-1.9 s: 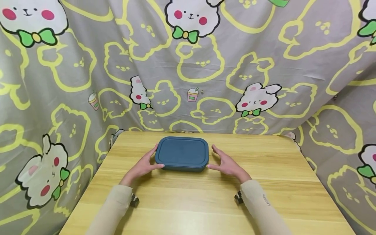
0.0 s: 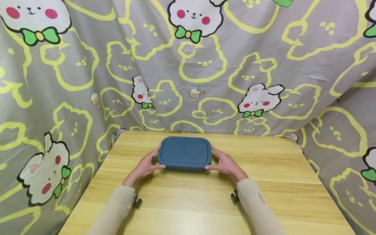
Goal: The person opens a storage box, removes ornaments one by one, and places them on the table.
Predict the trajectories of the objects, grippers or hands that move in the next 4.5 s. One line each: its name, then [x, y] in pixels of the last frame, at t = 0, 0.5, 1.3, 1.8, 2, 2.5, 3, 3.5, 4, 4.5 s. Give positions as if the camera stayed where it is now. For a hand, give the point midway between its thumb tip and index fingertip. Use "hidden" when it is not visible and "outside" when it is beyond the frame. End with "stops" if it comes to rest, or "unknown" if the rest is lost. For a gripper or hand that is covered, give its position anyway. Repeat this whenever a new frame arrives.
blue box lid: [184, 152] [185, 151] [185, 151] [185, 151] [185, 152] [185, 153] [186, 155] [186, 163] [185, 171] [185, 180]
left hand: [162, 156] [162, 156] [162, 155] [162, 156] [161, 157] [160, 160] [160, 161] [159, 164] [158, 170] [158, 175]

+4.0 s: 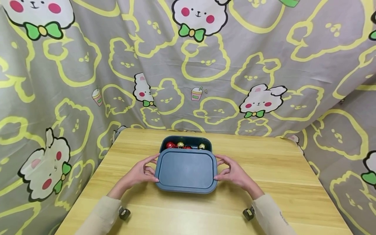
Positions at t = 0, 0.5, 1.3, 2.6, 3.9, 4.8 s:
blue box lid: [186, 170] [186, 179] [184, 186] [182, 191] stops
left hand: [159, 168] [158, 173] [157, 179] [157, 183] stops
right hand: [215, 168] [214, 174] [213, 181] [209, 185] stops

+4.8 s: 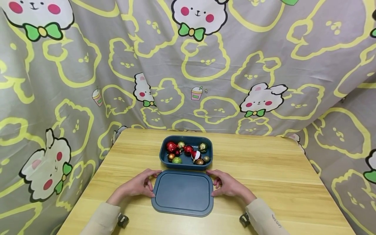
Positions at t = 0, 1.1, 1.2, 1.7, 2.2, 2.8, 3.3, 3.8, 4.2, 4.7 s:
left hand: [157, 185] [154, 148] [156, 148] [158, 148] [160, 150] stops
right hand: [209, 184] [208, 159] [206, 156] [196, 150] [192, 153] [192, 156] stops

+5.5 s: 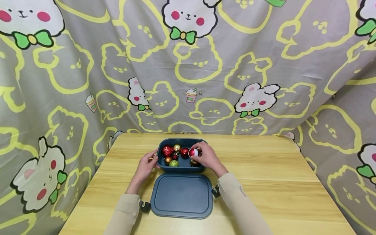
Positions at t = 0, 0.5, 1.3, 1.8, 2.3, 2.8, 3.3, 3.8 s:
red and white ball ornament: [193, 153] [201, 148] [220, 143] [228, 143] [236, 144] [241, 148] stops
right hand: [191, 154] [199, 149] [220, 142] [228, 142] [235, 144] [241, 147] stops

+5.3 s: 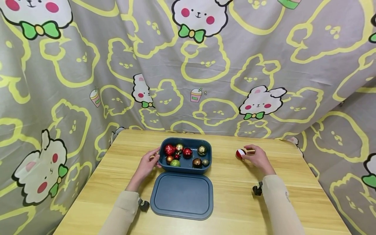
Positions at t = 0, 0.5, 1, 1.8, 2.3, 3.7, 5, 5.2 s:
right hand: [245, 153] [241, 147] [227, 142] [197, 145] [187, 151] [186, 154] [187, 149] [188, 149]

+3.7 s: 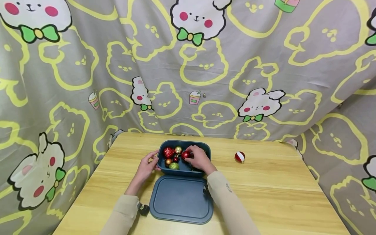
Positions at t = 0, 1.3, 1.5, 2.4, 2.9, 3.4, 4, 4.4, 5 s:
shiny red ball ornament: [186, 155] [186, 151] [187, 150] [205, 145] [216, 144] [220, 149] [219, 153] stops
right hand: [185, 156] [186, 152] [187, 151] [205, 145] [216, 145] [221, 149] [221, 154] stops

